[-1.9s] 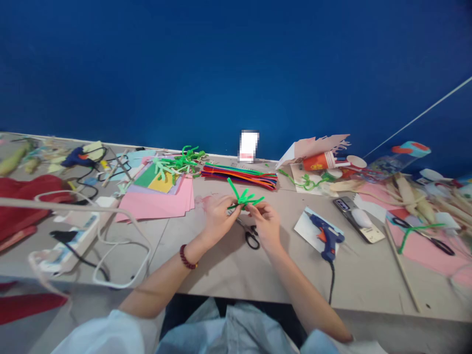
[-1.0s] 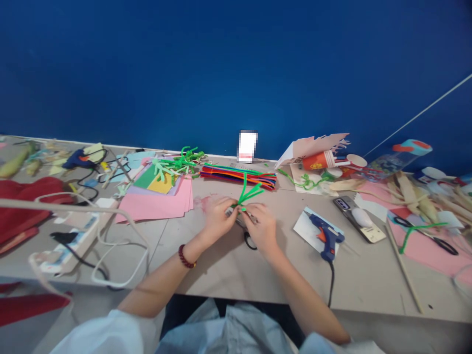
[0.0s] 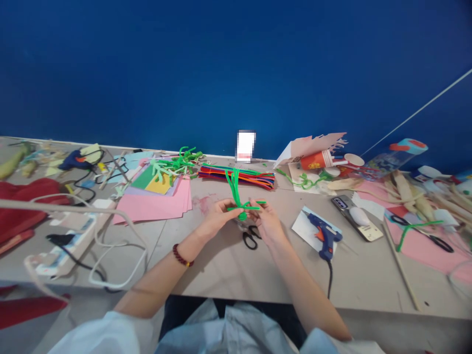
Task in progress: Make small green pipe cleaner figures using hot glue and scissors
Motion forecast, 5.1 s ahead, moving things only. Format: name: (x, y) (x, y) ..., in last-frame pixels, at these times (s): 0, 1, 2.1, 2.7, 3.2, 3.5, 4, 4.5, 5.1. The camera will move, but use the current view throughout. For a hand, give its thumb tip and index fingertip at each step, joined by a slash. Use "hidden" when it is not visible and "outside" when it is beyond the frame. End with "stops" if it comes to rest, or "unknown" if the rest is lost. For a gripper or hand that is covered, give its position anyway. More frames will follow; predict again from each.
green pipe cleaner figure: (238, 200) (245, 205) (236, 197) (229, 200) (228, 200) (232, 203) (236, 214) (227, 198) (233, 201)
left hand: (243, 210)/(240, 207) (241, 212)/(244, 210) (238, 206)/(239, 205) (239, 205)/(238, 203) (239, 206)/(237, 205) (236, 208)/(238, 206) (244, 218)/(248, 220) (233, 203)/(234, 202) (241, 209)/(243, 205)
right hand: (252, 202)/(254, 203) (252, 208)/(247, 209) (251, 209)/(248, 210) (250, 207)/(249, 211) (251, 208)/(248, 210) (246, 212)/(243, 213) (251, 206)/(256, 208) (244, 212)/(242, 215) (256, 200)/(261, 202)

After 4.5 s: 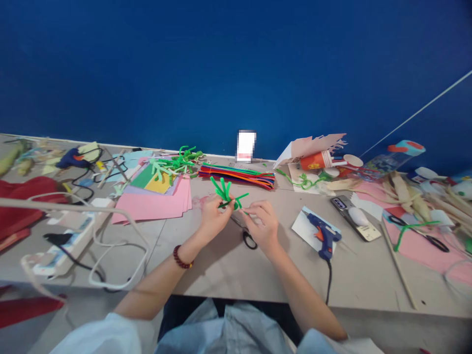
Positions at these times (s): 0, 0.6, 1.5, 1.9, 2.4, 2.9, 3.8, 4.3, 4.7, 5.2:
green pipe cleaner figure: (228, 198) (234, 200) (239, 207) (225, 195) (246, 209) (230, 200) (226, 196) (244, 206) (229, 197) (230, 198)
left hand: (234, 202)/(235, 201) (242, 209)/(244, 204) (247, 218)/(245, 217) (234, 198)/(232, 197) (235, 208)/(240, 205) (239, 207)/(238, 205) (237, 201)/(234, 200) (242, 212)/(243, 216) (239, 205)/(237, 204) (239, 207)/(238, 206)
right hand: (245, 212)/(243, 214) (258, 200)/(262, 202) (252, 203)/(256, 207) (242, 210)/(245, 215) (247, 213)/(243, 213) (249, 206)/(250, 211) (247, 211)/(245, 214) (253, 208)/(248, 209) (255, 203)/(252, 207) (253, 210)/(248, 210)

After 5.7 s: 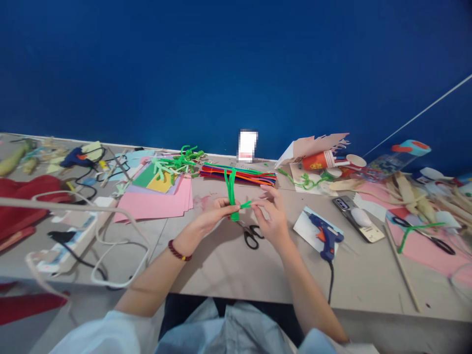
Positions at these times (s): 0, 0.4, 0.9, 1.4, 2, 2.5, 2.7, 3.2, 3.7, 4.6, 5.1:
green pipe cleaner figure: (232, 199) (229, 196) (232, 201) (230, 198) (244, 206) (236, 203) (232, 202) (230, 204) (235, 204) (233, 209) (224, 200)
left hand: (241, 207)/(240, 207) (239, 201)/(236, 201) (241, 205)/(239, 207) (238, 203)/(237, 204) (245, 213)/(247, 215) (246, 213)/(246, 212) (243, 210)/(243, 209) (244, 213)/(241, 213) (238, 208)/(240, 207) (244, 213)/(244, 215) (238, 203)/(237, 206)

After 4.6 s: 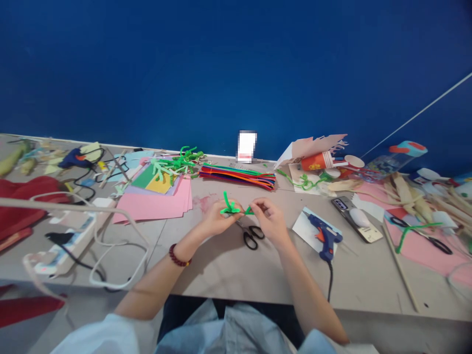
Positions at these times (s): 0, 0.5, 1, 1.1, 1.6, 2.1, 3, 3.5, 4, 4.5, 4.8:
green pipe cleaner figure: (232, 209) (223, 200) (239, 216) (233, 205) (236, 207) (227, 201) (228, 207) (225, 206) (226, 209) (236, 224) (228, 209)
left hand: (244, 214)/(244, 215) (237, 203)/(236, 206) (237, 213)/(242, 212) (240, 211)/(241, 210) (244, 213)/(244, 215) (240, 206)/(239, 207) (243, 205)/(242, 212) (241, 204)/(239, 209) (243, 210)/(241, 214) (243, 218)/(244, 222) (244, 211)/(242, 215)
right hand: (253, 205)/(252, 208) (247, 210)/(247, 215) (250, 211)/(245, 212) (253, 209)/(247, 210) (250, 206)/(249, 211) (247, 208)/(250, 213) (249, 205)/(250, 207) (245, 210)/(243, 211) (246, 213)/(241, 210) (248, 209)/(249, 214) (249, 209)/(247, 208)

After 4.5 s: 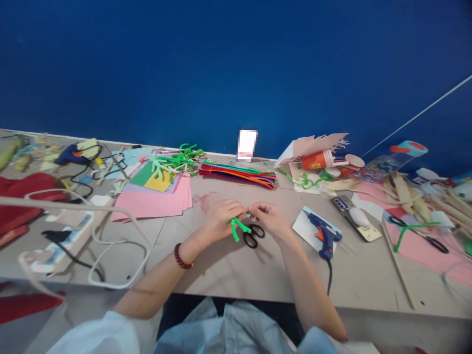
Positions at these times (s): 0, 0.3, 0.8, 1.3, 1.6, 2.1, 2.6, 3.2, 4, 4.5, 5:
green pipe cleaner figure: (237, 223) (228, 208) (227, 208) (228, 206) (226, 208) (227, 209) (239, 219) (227, 209) (235, 214) (230, 212) (228, 208)
left hand: (244, 216)/(244, 220) (244, 210)/(242, 214) (243, 212)/(240, 216) (242, 209)/(240, 212) (240, 209)/(237, 212) (242, 214)/(239, 214) (241, 213)/(243, 216) (243, 210)/(237, 214) (242, 213)/(243, 217) (245, 216)/(243, 219) (246, 210)/(242, 213)
right hand: (249, 208)/(249, 213) (250, 208)/(247, 207) (248, 210)/(245, 212) (247, 208)/(247, 211) (246, 213)/(239, 208) (246, 213)/(240, 211) (247, 209)/(248, 212) (250, 210)/(241, 208) (247, 213)/(248, 214) (249, 214)/(244, 214) (249, 210)/(247, 212)

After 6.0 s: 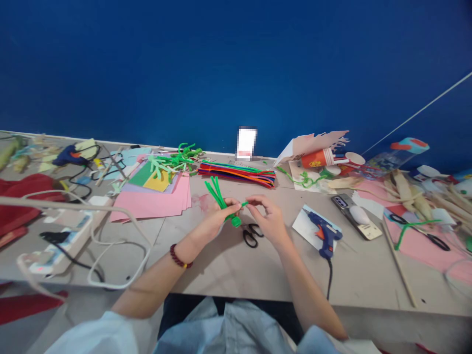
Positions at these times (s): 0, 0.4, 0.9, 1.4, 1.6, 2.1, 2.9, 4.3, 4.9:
green pipe cleaner figure: (225, 206) (227, 209) (224, 203) (232, 203) (235, 205) (245, 213) (240, 218) (255, 223) (259, 225)
left hand: (241, 206)/(238, 211) (240, 209)/(239, 212) (232, 192)/(238, 193) (236, 197)/(248, 194) (245, 205)/(254, 202) (233, 195)/(240, 193) (236, 197)/(234, 196) (241, 208)/(245, 205) (240, 208)/(244, 207)
right hand: (250, 206)/(246, 202) (250, 209)/(243, 210) (250, 202)/(250, 197) (250, 202)/(249, 197) (255, 199)/(253, 197) (261, 199)/(262, 199) (251, 204)/(255, 205) (248, 209)/(248, 208) (248, 209)/(249, 209)

